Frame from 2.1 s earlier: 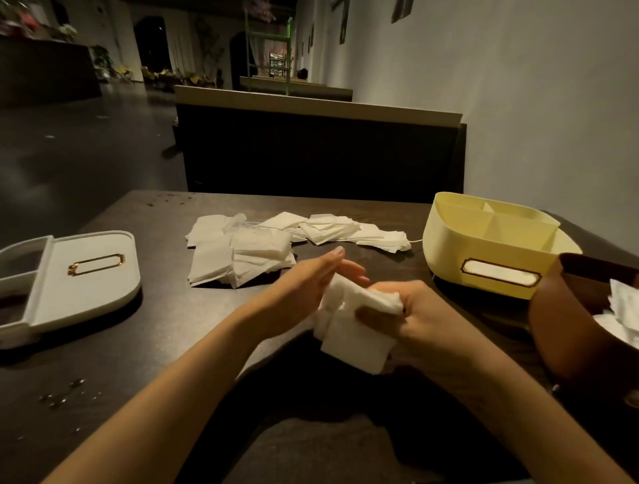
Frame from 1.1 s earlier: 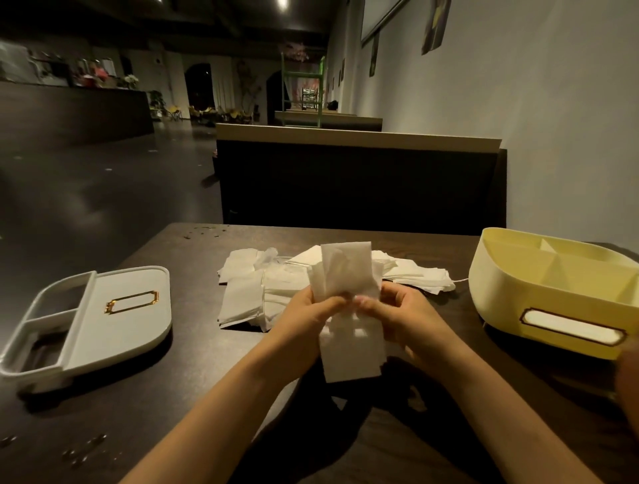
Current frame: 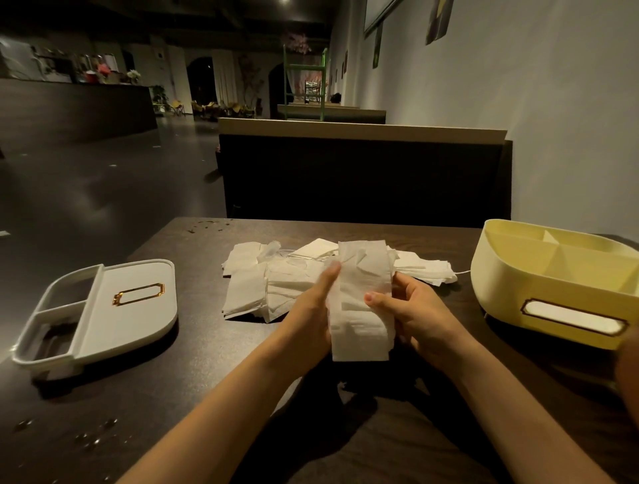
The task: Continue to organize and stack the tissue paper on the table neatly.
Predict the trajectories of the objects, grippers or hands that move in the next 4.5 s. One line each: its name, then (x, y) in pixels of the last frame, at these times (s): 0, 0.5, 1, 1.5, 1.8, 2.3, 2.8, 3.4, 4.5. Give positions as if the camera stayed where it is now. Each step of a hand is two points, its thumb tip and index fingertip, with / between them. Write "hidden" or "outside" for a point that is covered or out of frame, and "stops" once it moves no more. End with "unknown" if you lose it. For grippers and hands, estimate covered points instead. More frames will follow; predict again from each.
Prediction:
stack of white tissues: (361, 301) (371, 315) (367, 310) (371, 316) (374, 321) (375, 324) (351, 303) (351, 303) (389, 293)
left hand: (346, 269)/(370, 280) (374, 314)/(381, 297) (373, 298)/(380, 297) (375, 306)/(384, 302) (378, 310)/(384, 306) (371, 300)/(384, 300) (352, 285)/(357, 275) (351, 281)/(361, 274) (347, 268)/(332, 244)
right hand: (364, 294)/(362, 273) (402, 257)/(372, 272) (386, 273)/(369, 281) (377, 274)/(375, 271) (381, 271)/(379, 263) (408, 253)/(401, 247) (423, 253)/(410, 252) (357, 289)/(356, 284) (384, 284)/(372, 272)

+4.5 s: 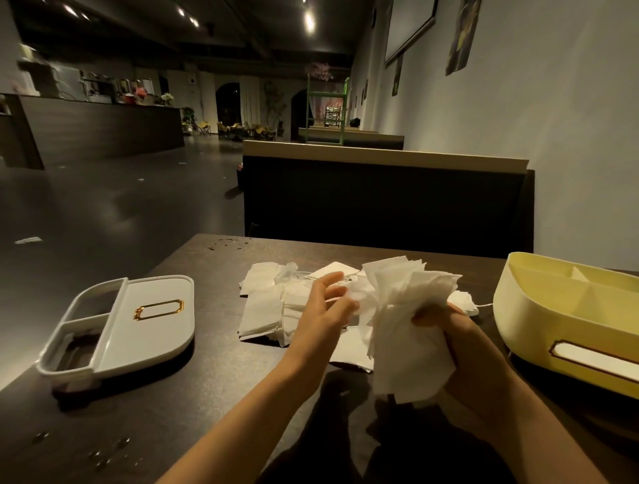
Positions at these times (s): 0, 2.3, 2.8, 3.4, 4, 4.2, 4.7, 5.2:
stack of white tissues: (409, 327) (431, 313) (433, 313) (436, 314) (438, 326) (419, 331) (402, 345) (423, 345)
left hand: (366, 297)/(351, 272) (389, 316)/(391, 304) unknown

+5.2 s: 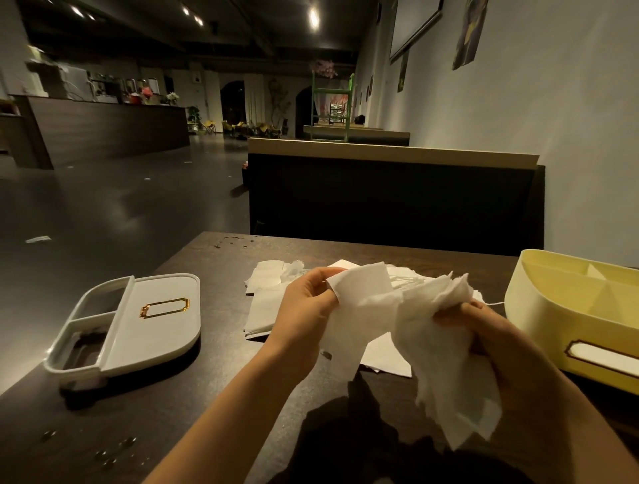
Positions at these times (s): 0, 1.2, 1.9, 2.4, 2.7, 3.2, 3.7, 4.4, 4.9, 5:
stack of white tissues: (434, 344) (428, 318) (410, 364) (415, 341) (407, 350) (301, 292) (266, 279) (273, 280) (276, 283) (281, 282)
small bunch of white tissues: (316, 296) (316, 296) (316, 296) (316, 296) (316, 296) (316, 296) (316, 296) (311, 312) (321, 305) (332, 315)
left hand: (350, 286)/(357, 274) (349, 300)/(376, 275) (401, 312)/(393, 280) (373, 275)/(411, 291) (421, 341)/(416, 316) (311, 273)/(314, 276) (269, 258)/(258, 255) (277, 262)/(268, 259) (280, 262)/(271, 258) (283, 263)/(274, 257)
right hand: (437, 321)/(415, 296) (436, 291)/(432, 278) (412, 338)/(393, 299) (415, 307)/(406, 291) (401, 297)/(391, 296) (398, 325)/(396, 306) (351, 312)/(351, 286) (332, 323)/(326, 300) (351, 291)/(345, 300) (370, 303)/(365, 310)

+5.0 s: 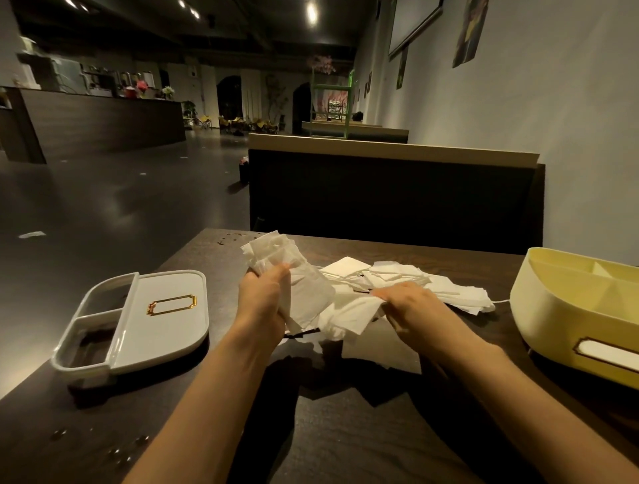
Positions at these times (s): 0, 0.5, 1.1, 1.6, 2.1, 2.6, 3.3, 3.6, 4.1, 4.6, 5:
stack of white tissues: (292, 279) (306, 292) (382, 332) (380, 325) (383, 337) (383, 343) (399, 341) (397, 340) (402, 341) (402, 357) (404, 353)
small bunch of white tissues: (349, 313) (371, 345) (423, 282) hidden hidden hidden hidden hidden hidden hidden hidden
left hand: (294, 261)/(284, 255) (308, 272)/(300, 264) (372, 314)/(384, 312) (362, 306)/(380, 301) (364, 277)/(394, 307) (370, 288)/(407, 306) (403, 314)/(409, 320) (396, 331)/(404, 326) (401, 334)/(404, 326) (402, 343)/(402, 320) (403, 343)/(408, 324)
right hand: (380, 301)/(375, 308) (393, 335)/(384, 327) (414, 297)/(403, 277) (392, 313)/(386, 306) (383, 334)/(380, 299) (389, 298)/(379, 303) (421, 284)/(415, 275) (436, 272)/(426, 267) (430, 287)/(427, 271) (409, 299)/(404, 286) (442, 282)/(427, 279)

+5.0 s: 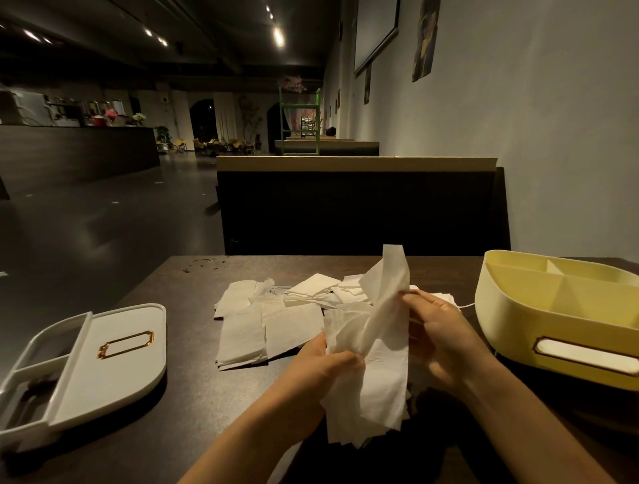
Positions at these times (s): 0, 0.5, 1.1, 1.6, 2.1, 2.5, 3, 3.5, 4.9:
stack of white tissues: (366, 371) (366, 376) (365, 376) (377, 387) (364, 363) (355, 368) (352, 361) (352, 363) (362, 354)
left hand: (364, 360)/(367, 341) (367, 361)/(367, 335) (362, 360)/(365, 341) (374, 379)/(379, 363) (364, 355)/(367, 351) (355, 347)/(372, 346) (331, 308)/(354, 331) (319, 302)/(348, 327) (331, 323)/(349, 336)
right hand: (400, 294)/(385, 291) (396, 297)/(387, 295) (405, 301)/(398, 308) (419, 307)/(411, 311) (384, 312)/(378, 309) (380, 333)/(358, 343) (370, 315)/(369, 316) (404, 298)/(396, 291) (389, 308)/(384, 298)

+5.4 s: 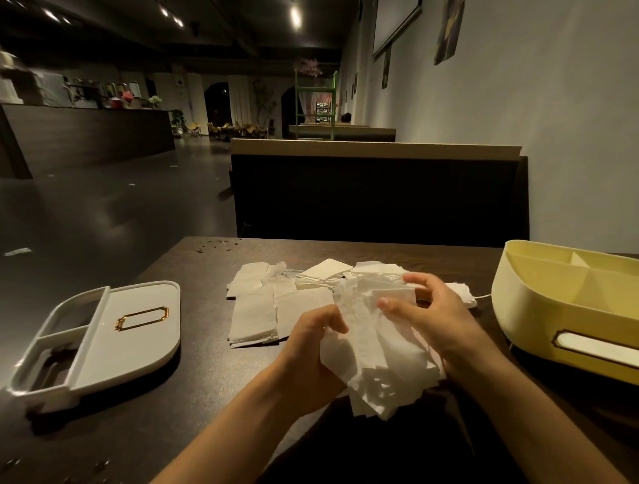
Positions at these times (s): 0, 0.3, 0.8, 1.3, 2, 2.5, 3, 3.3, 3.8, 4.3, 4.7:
stack of white tissues: (379, 344) (374, 346) (385, 326) (395, 313) (404, 318) (398, 337) (387, 330) (393, 327) (402, 323) (399, 312) (382, 327)
left hand: (353, 330)/(371, 323) (349, 325)/(373, 322) (346, 298)/(354, 297) (303, 270)/(315, 264) (262, 250)/(265, 240) (288, 253)/(313, 248) (314, 262)/(345, 285) (328, 261)/(309, 234) (378, 324)/(381, 299) (344, 324)/(372, 322) (348, 305)/(382, 306)
right hand: (378, 301)/(391, 282) (368, 323)/(367, 316) (386, 298)/(371, 301) (406, 287)/(387, 290) (408, 290)/(394, 295) (388, 325)/(377, 304) (389, 318)/(371, 295) unknown

